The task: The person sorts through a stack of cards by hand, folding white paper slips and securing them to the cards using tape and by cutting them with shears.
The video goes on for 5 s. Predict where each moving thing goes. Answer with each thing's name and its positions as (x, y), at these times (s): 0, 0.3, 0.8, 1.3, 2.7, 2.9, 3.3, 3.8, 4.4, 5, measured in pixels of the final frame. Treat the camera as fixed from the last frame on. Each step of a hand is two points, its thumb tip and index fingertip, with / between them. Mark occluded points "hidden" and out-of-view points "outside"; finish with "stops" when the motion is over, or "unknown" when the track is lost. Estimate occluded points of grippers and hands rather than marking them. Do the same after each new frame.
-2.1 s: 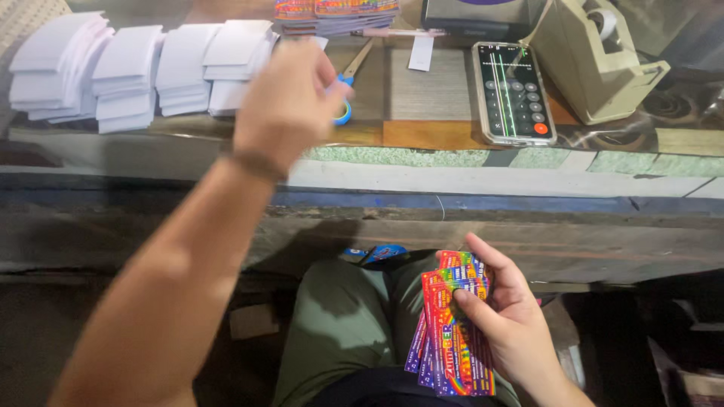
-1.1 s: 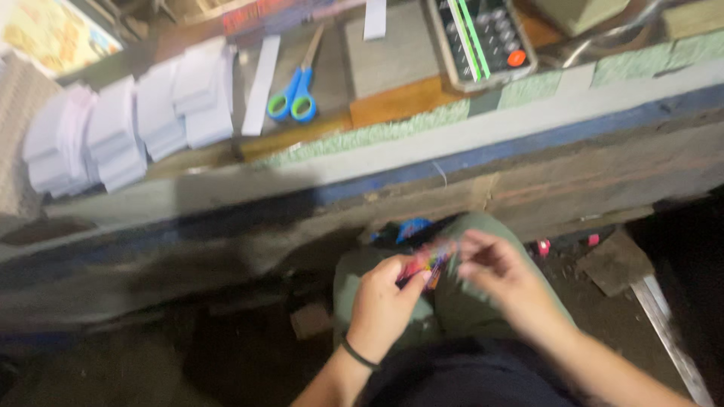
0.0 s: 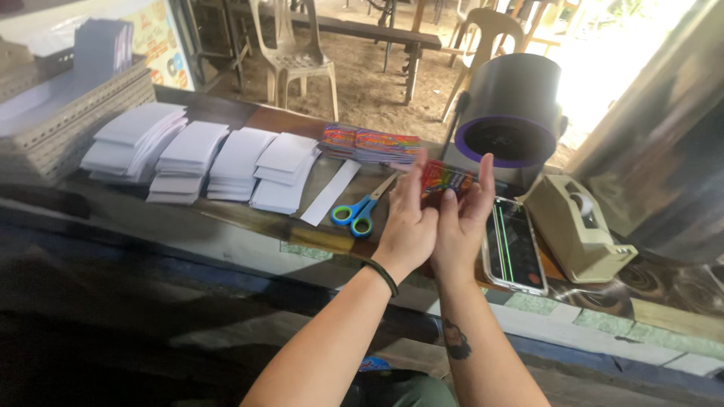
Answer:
stack of colorful printed cards: (446, 182) (443, 187) (447, 188) (449, 177) outside outside outside outside outside outside
left hand: (429, 209)/(420, 153) (430, 212)/(415, 150) (428, 212)/(422, 153) (430, 210)/(416, 148) outside outside outside outside outside outside/(391, 382)
right hand: (444, 197)/(489, 157) (445, 202)/(503, 164) (457, 202)/(480, 159) (453, 188)/(474, 154) outside/(442, 388) outside/(446, 403) outside outside outside outside/(496, 404)

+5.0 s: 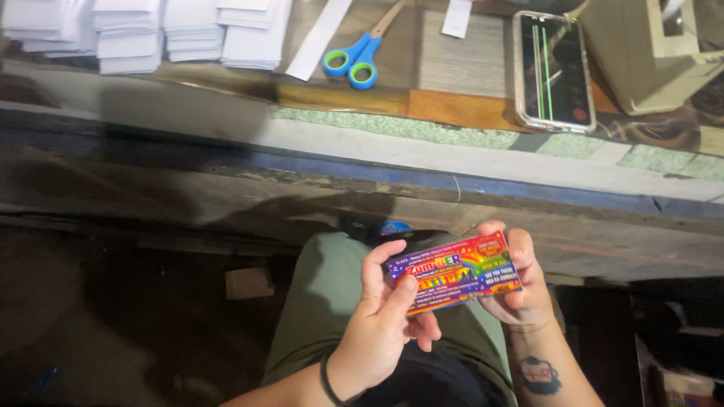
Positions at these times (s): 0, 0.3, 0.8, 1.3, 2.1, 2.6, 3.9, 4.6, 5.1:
stack of colorful printed cards: (452, 274) (452, 277) (430, 246) (451, 226) (458, 227) (442, 234) (376, 226) (408, 239) (414, 242)
long white paper strip: (319, 37) (319, 37) (319, 37) (319, 37) (382, 144) (416, 202) (386, 260) (401, 229) (421, 255)
left hand: (409, 279)/(406, 248) (413, 282)/(411, 259) (395, 260)/(389, 238) (381, 224)/(369, 194) (264, 78)/(261, 68) (409, 199)/(410, 189) (343, 219)/(337, 211) (377, 215)/(372, 217) (397, 234)/(395, 218)
right hand: (516, 299)/(519, 258) (512, 311)/(514, 247) (446, 260)/(433, 261) (465, 227)/(461, 226) (474, 225)/(469, 220) (453, 234)/(450, 231) (412, 229)/(408, 223) (441, 241)/(435, 238) (439, 246)/(430, 242)

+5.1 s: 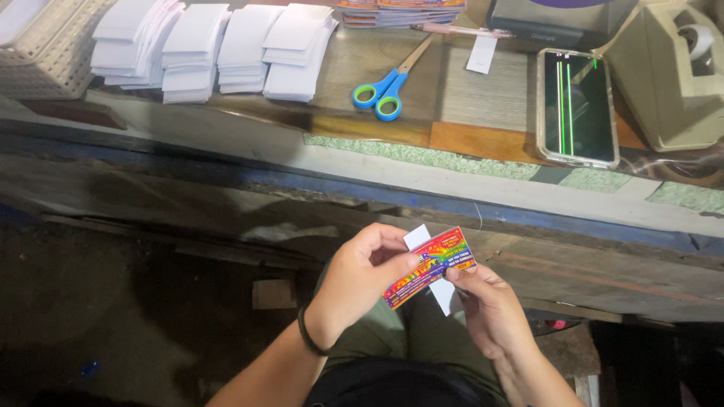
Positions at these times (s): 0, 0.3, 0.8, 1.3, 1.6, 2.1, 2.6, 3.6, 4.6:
stack of colorful printed cards: (429, 267) (423, 263) (417, 259) (415, 263) (416, 262) (418, 263) (419, 264) (415, 297) (414, 293)
long white paper strip: (436, 280) (438, 290) (451, 300) (448, 309) (451, 314) (455, 323) (463, 321) (453, 312) (432, 284)
left hand: (412, 259)/(411, 243) (407, 257)/(405, 227) (400, 255)/(403, 224) (400, 257)/(404, 232) (397, 257)/(405, 235) (399, 259)/(404, 237) (408, 270)/(421, 259) (416, 298)/(428, 290) (417, 299)/(416, 292)
right hand: (454, 271)/(446, 267) (449, 276)/(445, 268) (454, 285)/(450, 274) (449, 290)/(448, 276) (449, 291)/(446, 279) (449, 282)/(443, 273) (448, 273)/(441, 271) (438, 283)/(437, 251) (432, 270)/(431, 263)

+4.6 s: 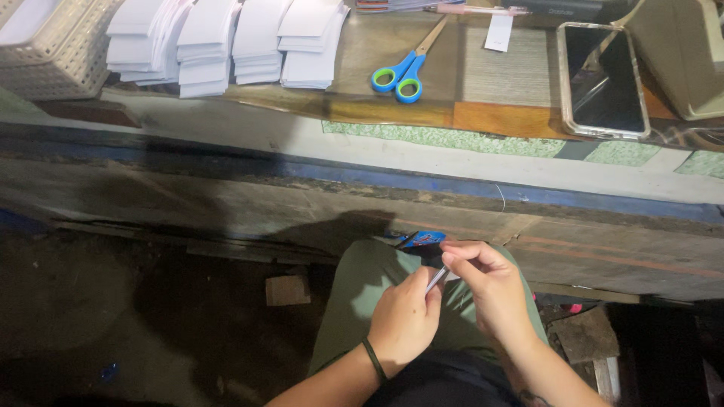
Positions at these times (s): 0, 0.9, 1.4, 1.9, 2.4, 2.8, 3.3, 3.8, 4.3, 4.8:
stack of colorful printed cards: (433, 283) (428, 289) (428, 288) (434, 292) (444, 292) (444, 292) (447, 282) (441, 291) (438, 294) (431, 294)
long white paper strip: (450, 274) (476, 299) (477, 300) (500, 331) (462, 319) (429, 282) (428, 269) (431, 274) (432, 277) (426, 275)
left hand: (437, 288)/(436, 282) (426, 288)/(444, 278) (427, 287)/(447, 278) (433, 291)/(452, 285) (443, 291)/(457, 291) (444, 295)/(460, 292) (442, 294)/(441, 272) (437, 280)/(438, 265) (425, 266)/(425, 262) (414, 262)/(419, 259)
right hand: (451, 259)/(449, 252) (466, 286)/(456, 283) (468, 287)/(457, 284) (474, 298)/(467, 289) (468, 295)/(465, 288) (462, 294)/(457, 290) (462, 283)/(458, 282) (464, 278)/(456, 273) stops

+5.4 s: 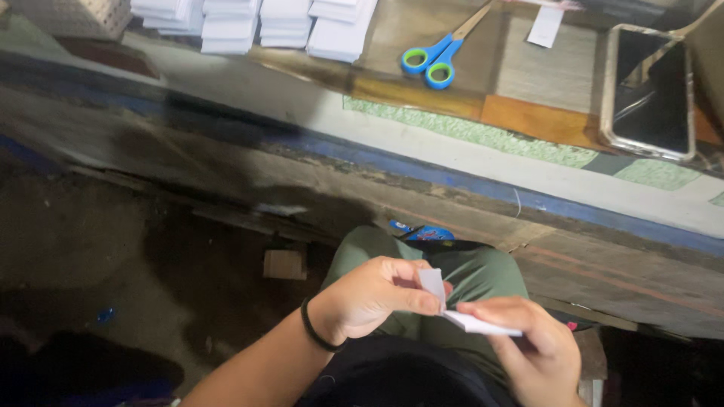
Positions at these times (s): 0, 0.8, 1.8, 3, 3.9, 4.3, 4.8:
stack of colorful printed cards: (481, 323) (471, 338) (462, 341) (445, 267) (450, 260) (516, 294) (666, 313)
long white paper strip: (433, 287) (445, 331) (456, 343) (448, 292) (453, 286) (502, 314) (634, 306)
left hand: (432, 303)/(443, 293) (435, 338)/(436, 328) (439, 356)/(450, 314) (443, 298)/(432, 290) (444, 281)/(435, 278) (497, 309)/(487, 292) outside
right hand: (486, 329)/(480, 312) (471, 361)/(477, 355) (461, 369)/(469, 363) (454, 298)/(462, 293) (454, 285)/(472, 278) (503, 310)/(494, 290) (653, 322)/(663, 296)

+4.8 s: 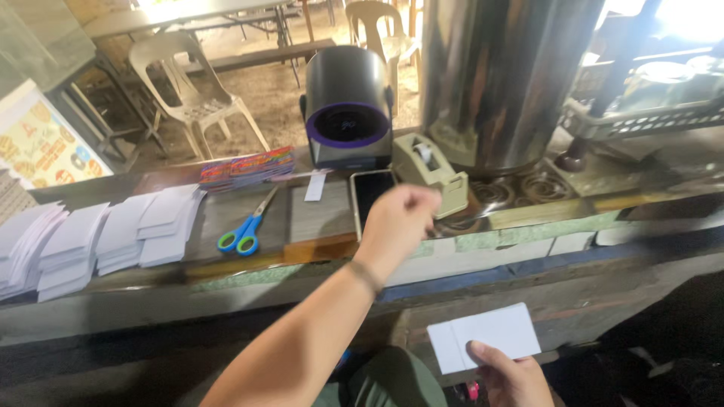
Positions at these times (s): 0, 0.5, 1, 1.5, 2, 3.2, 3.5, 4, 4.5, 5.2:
stack of colorful printed cards: (484, 338) (507, 335) (519, 334) (525, 323) (528, 326) (479, 332) (406, 326) (299, 311) (216, 289) (231, 292)
long white paper strip: (465, 343) (490, 328) (501, 326) (502, 317) (510, 319) (465, 328) (393, 329) (284, 317) (209, 307) (222, 309)
left hand: (435, 201)/(436, 204) (424, 167)/(425, 168) (431, 191)/(423, 197) (502, 331)/(493, 331) (504, 332)/(491, 333) (459, 345)/(434, 289) (368, 352)/(359, 296) (236, 370)/(231, 353) (185, 328)/(191, 319) (211, 344)/(200, 305)
right hand: (477, 350)/(480, 325) (502, 341)/(512, 318) (514, 337)/(520, 322) (517, 329)/(521, 317) (517, 331)/(520, 317) (480, 338)/(471, 314) (407, 335)/(406, 310) (295, 322)/(293, 305) (244, 302)/(242, 297) (251, 308)/(242, 283)

